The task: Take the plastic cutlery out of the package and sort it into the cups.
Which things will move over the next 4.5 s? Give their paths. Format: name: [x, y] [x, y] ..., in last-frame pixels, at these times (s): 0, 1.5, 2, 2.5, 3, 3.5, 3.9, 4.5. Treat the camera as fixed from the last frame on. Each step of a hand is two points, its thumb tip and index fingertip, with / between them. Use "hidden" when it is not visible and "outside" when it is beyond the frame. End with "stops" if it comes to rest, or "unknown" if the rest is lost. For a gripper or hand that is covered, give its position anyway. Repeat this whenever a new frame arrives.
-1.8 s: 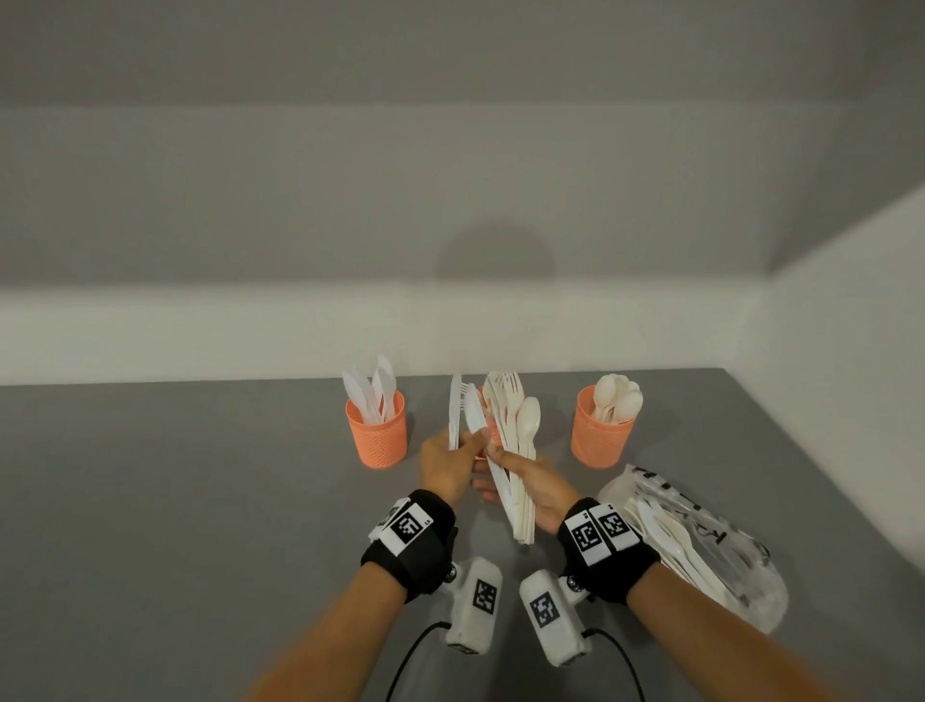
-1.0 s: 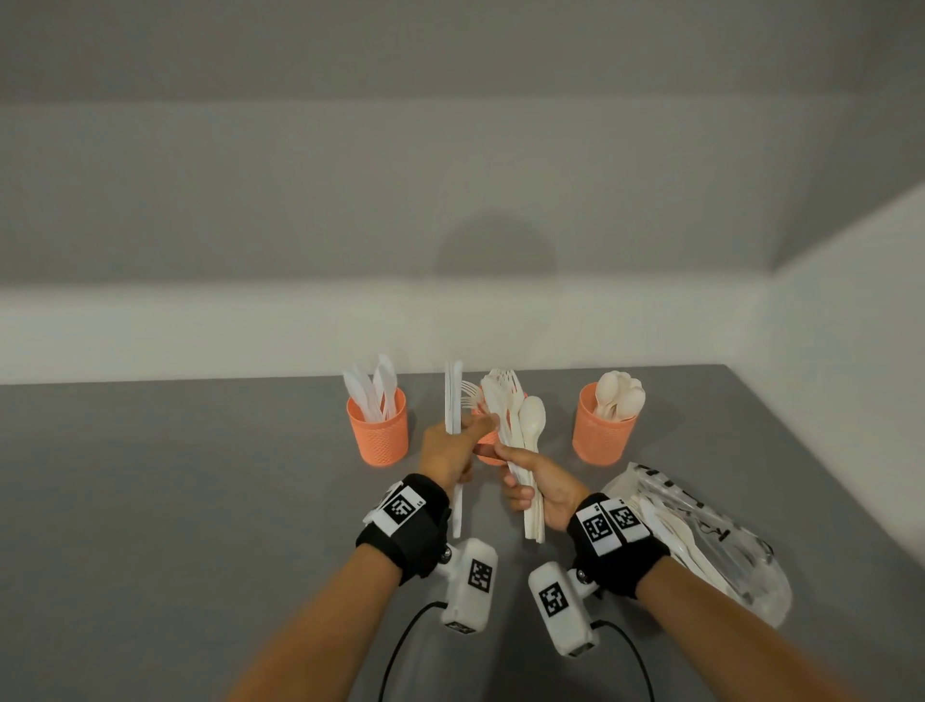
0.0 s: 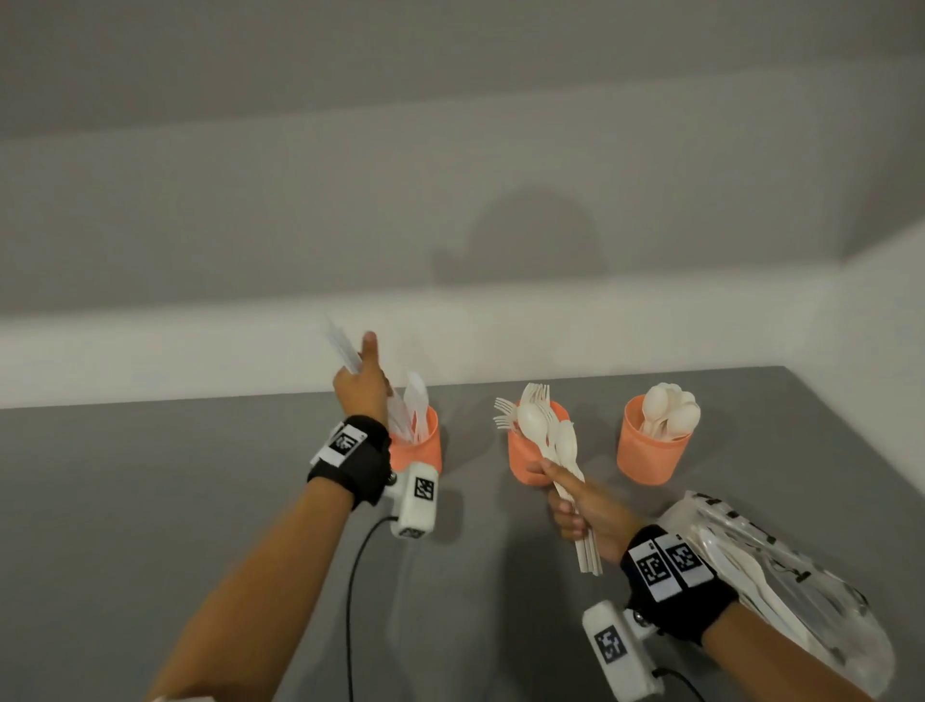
bunch of white plastic spoons and forks: [567, 481] [579, 511] [632, 523] [657, 479] [619, 467] [614, 491] [618, 465] [618, 469]
few white plastic forks: hidden hidden [566, 426] [559, 452] [553, 457] [554, 459] [557, 475] [563, 473]
left hand: [370, 334]/[381, 371] [539, 426]/[537, 431] [568, 396]/[565, 396] [602, 408]/[597, 426] [580, 420]/[584, 423] [588, 420]/[594, 417] [599, 438]/[592, 446] [590, 439]/[591, 445]
right hand: [540, 459]/[527, 470] [554, 484]/[546, 509] [603, 510]/[615, 537] [646, 485]/[649, 485] [614, 450]/[597, 467] [606, 452]/[578, 472] [599, 448]/[591, 469] [594, 457]/[588, 468]

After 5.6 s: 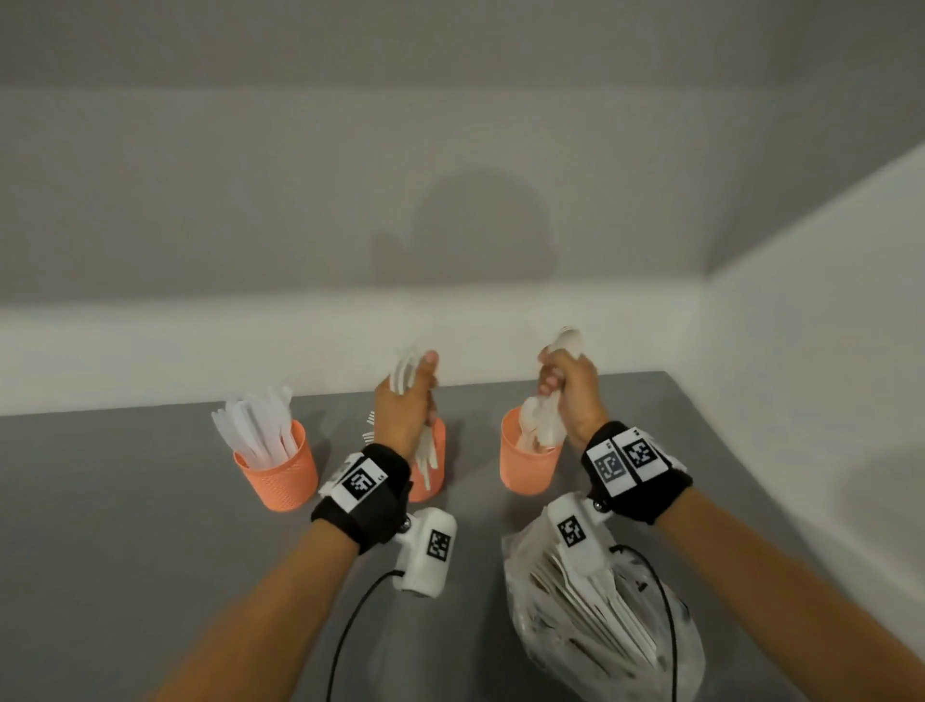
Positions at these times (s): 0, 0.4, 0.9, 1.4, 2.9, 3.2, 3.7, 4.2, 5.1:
clear plastic cutlery bag: [603, 615] [603, 615] [603, 615] [603, 615] [571, 646] [579, 645] [586, 643] [591, 642] [599, 663]
bunch of white plastic spoons and forks: [556, 384] [547, 402] [530, 421] hidden hidden hidden hidden hidden hidden
bunch of mixed white plastic cutlery: hidden hidden hidden hidden [558, 577] [564, 573] [573, 579] [595, 576] [664, 504]
left hand: [431, 353]/[434, 385] [411, 351]/[414, 380] [427, 414]/[434, 407] [442, 389]/[400, 359] [512, 569]/[526, 535] [518, 564]/[524, 527] [533, 574]/[536, 525] [534, 570]/[525, 529] [545, 520]/[566, 536]
right hand: [537, 359]/[545, 364] [537, 359]/[542, 387] [530, 399]/[516, 385] [518, 389]/[551, 371] [560, 622]/[579, 587] [560, 612]/[574, 579] [575, 629]/[586, 588] [589, 623]/[591, 575] [640, 478]/[644, 491]

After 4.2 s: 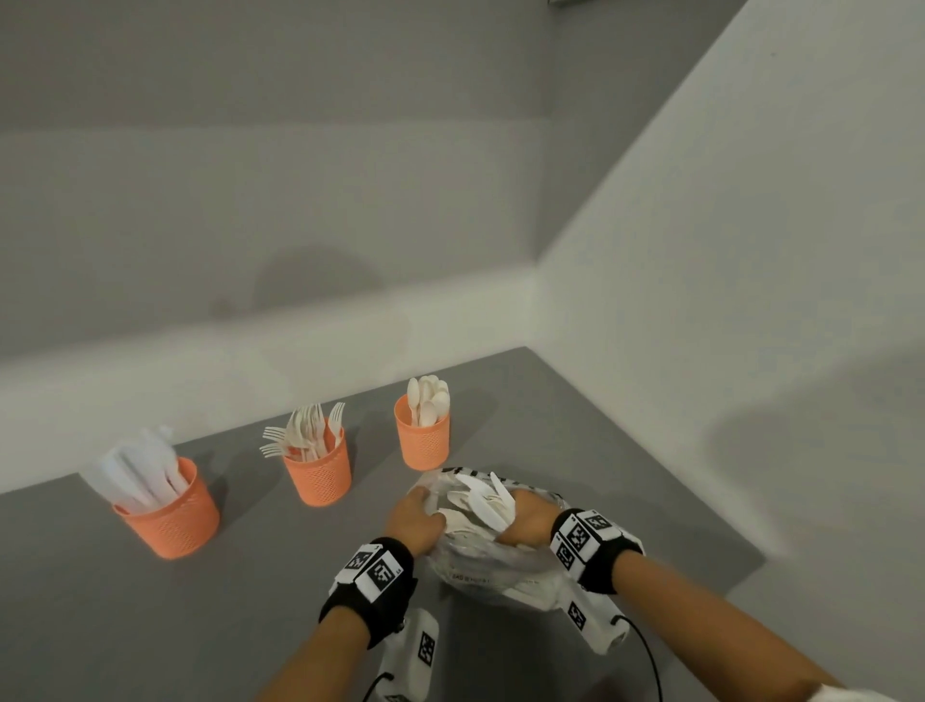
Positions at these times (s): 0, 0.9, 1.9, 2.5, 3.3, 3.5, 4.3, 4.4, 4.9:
clear plastic cutlery bag: [494, 554] [493, 552] [506, 519] stops
bunch of mixed white plastic cutlery: [488, 505] [517, 422] [338, 428] [310, 438] [263, 477] [275, 486] [311, 480] stops
few white plastic knives: hidden hidden hidden hidden hidden hidden [229, 497] [231, 492] [260, 465]
left hand: [439, 515]/[427, 489] [435, 462]/[452, 467] [323, 450]/[356, 474] [286, 484]/[323, 480] [287, 449]/[286, 453] [296, 450]/[295, 461] [223, 459]/[237, 456] [240, 451]/[245, 456] [271, 442]/[277, 439]
right hand: [490, 541]/[487, 507] [498, 409]/[501, 415] [292, 454]/[303, 435] [266, 456]/[275, 439] [254, 529]/[244, 502] [254, 535]/[254, 534] [277, 489]/[286, 500] [287, 493]/[294, 496] [295, 507]/[291, 484]

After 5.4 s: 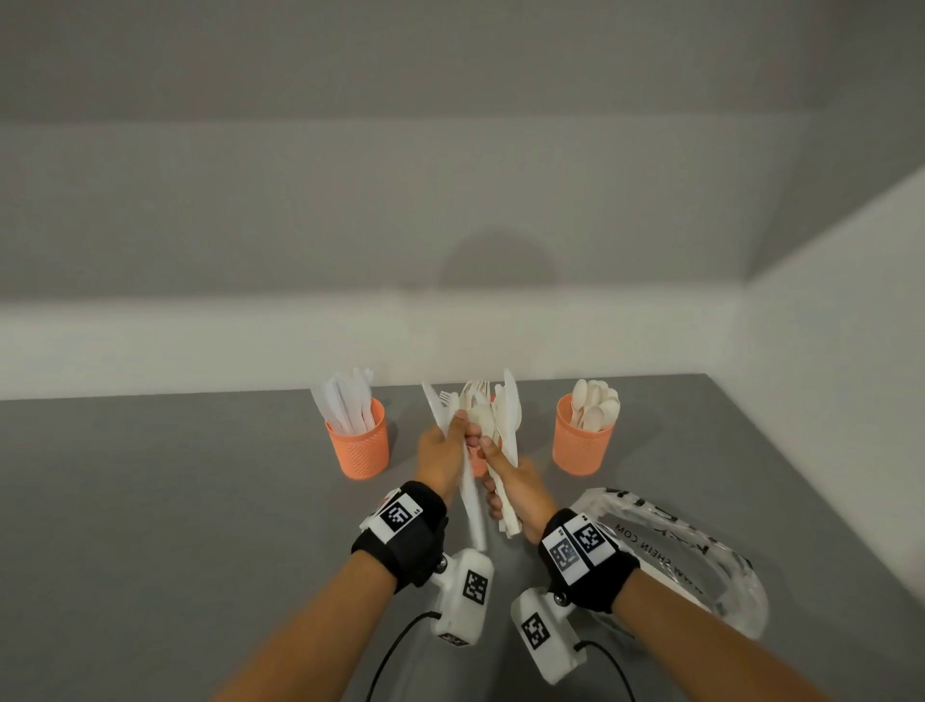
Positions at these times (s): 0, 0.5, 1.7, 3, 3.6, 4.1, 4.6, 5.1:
bunch of mixed white plastic cutlery: [504, 452] [499, 446] [468, 479] [497, 474] [500, 475] [499, 472] [498, 472] [507, 454]
few white plastic knives: [460, 456] [462, 423] [426, 458] [432, 437] [442, 461] [432, 447] [414, 471] [314, 351]
left hand: [460, 411]/[477, 434] [495, 415]/[487, 418] [468, 433]/[459, 430] [436, 416]/[451, 424] [478, 431]/[474, 449] [463, 425]/[461, 440] [409, 429]/[425, 449] [324, 331]/[330, 335]
right hand: [483, 436]/[478, 463] [475, 454]/[476, 440] [440, 494]/[442, 493] [474, 456]/[466, 474] [468, 457]/[470, 469] [469, 457]/[451, 464] [467, 462]/[455, 469] [481, 442]/[473, 458]

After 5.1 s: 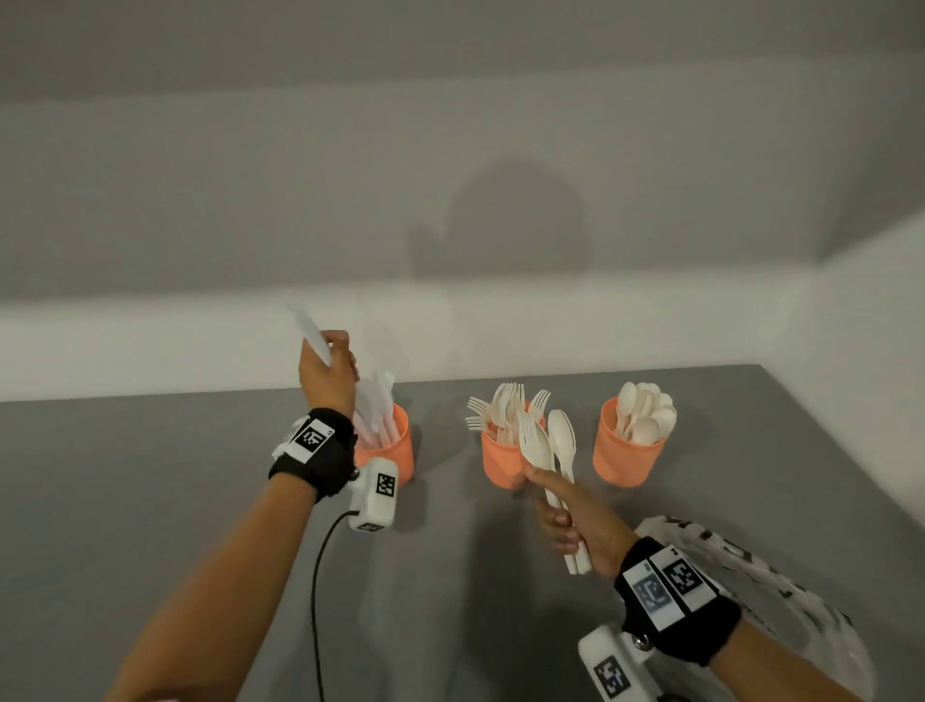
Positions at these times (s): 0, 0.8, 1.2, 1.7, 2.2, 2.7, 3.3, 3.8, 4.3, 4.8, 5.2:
bunch of mixed white plastic cutlery: [556, 485] [550, 482] [530, 481] [562, 515] [566, 539] [576, 551] [633, 492] [657, 367] [642, 396] hidden hidden
few white plastic forks: hidden hidden hidden [480, 465] [483, 506] [504, 509] [514, 479] [492, 376] [511, 408] hidden hidden
left hand: [340, 338]/[348, 344] [397, 381]/[390, 376] [527, 459]/[518, 475] [457, 427]/[480, 429] [531, 466]/[532, 472] [555, 484]/[555, 476] [526, 436]/[540, 435] [482, 351]/[484, 331] [506, 394]/[507, 386] [520, 406]/[506, 373] [546, 403]/[511, 370]
right hand: [525, 469]/[517, 489] [519, 468]/[507, 481] [508, 482]/[501, 499] [545, 486]/[522, 511] [554, 496]/[502, 524] [526, 556]/[557, 591] [623, 460]/[601, 461] [662, 339]/[643, 331] [643, 387]/[635, 363] [628, 397]/[623, 361] [601, 395]/[624, 363]

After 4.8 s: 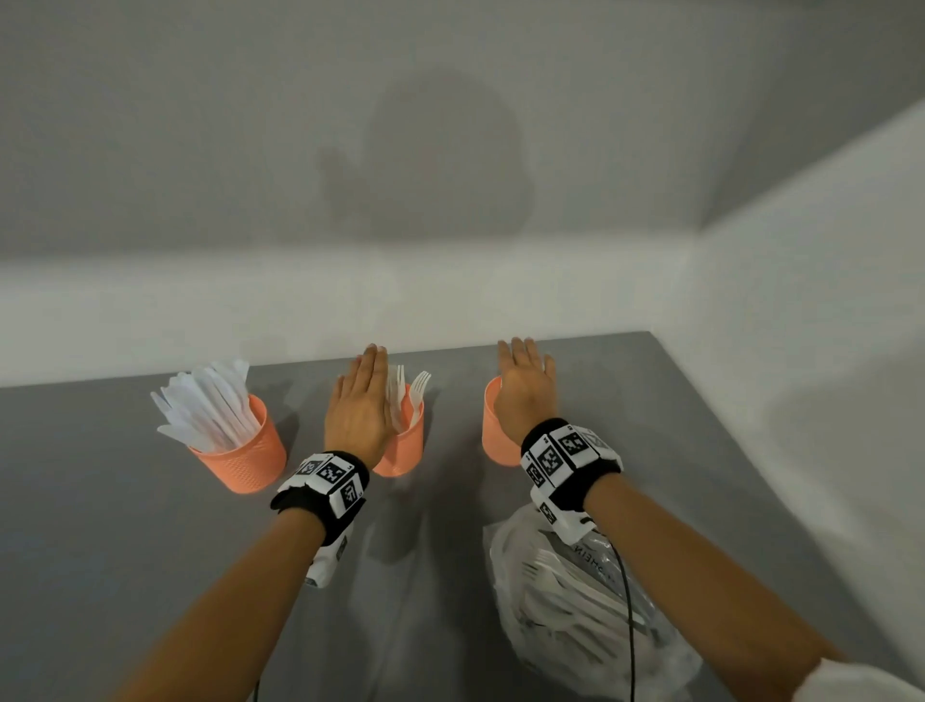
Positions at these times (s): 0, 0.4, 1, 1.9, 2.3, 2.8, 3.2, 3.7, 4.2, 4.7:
clear plastic cutlery bag: [585, 605] [585, 605] [582, 646] [588, 676] [581, 701] outside outside outside stops
bunch of white plastic knives and forks: hidden hidden hidden [540, 557] [538, 557] [536, 553] [560, 538] [537, 468] [408, 500] [381, 517]
left hand: [388, 394]/[379, 354] [421, 388]/[385, 352] [539, 554]/[544, 532] [498, 567]/[510, 516] [487, 574]/[502, 523] [486, 553]/[487, 507] [501, 570]/[501, 517] [431, 508]/[463, 531] [391, 546]/[426, 549] [421, 579]/[415, 594]
right hand: [509, 377]/[506, 338] [478, 377]/[507, 340] [578, 632]/[562, 562] [541, 597]/[544, 566] [537, 584]/[539, 551] [540, 596]/[540, 556] [545, 571]/[544, 570] [510, 438]/[519, 443] [375, 506]/[380, 508] [333, 515]/[340, 513]

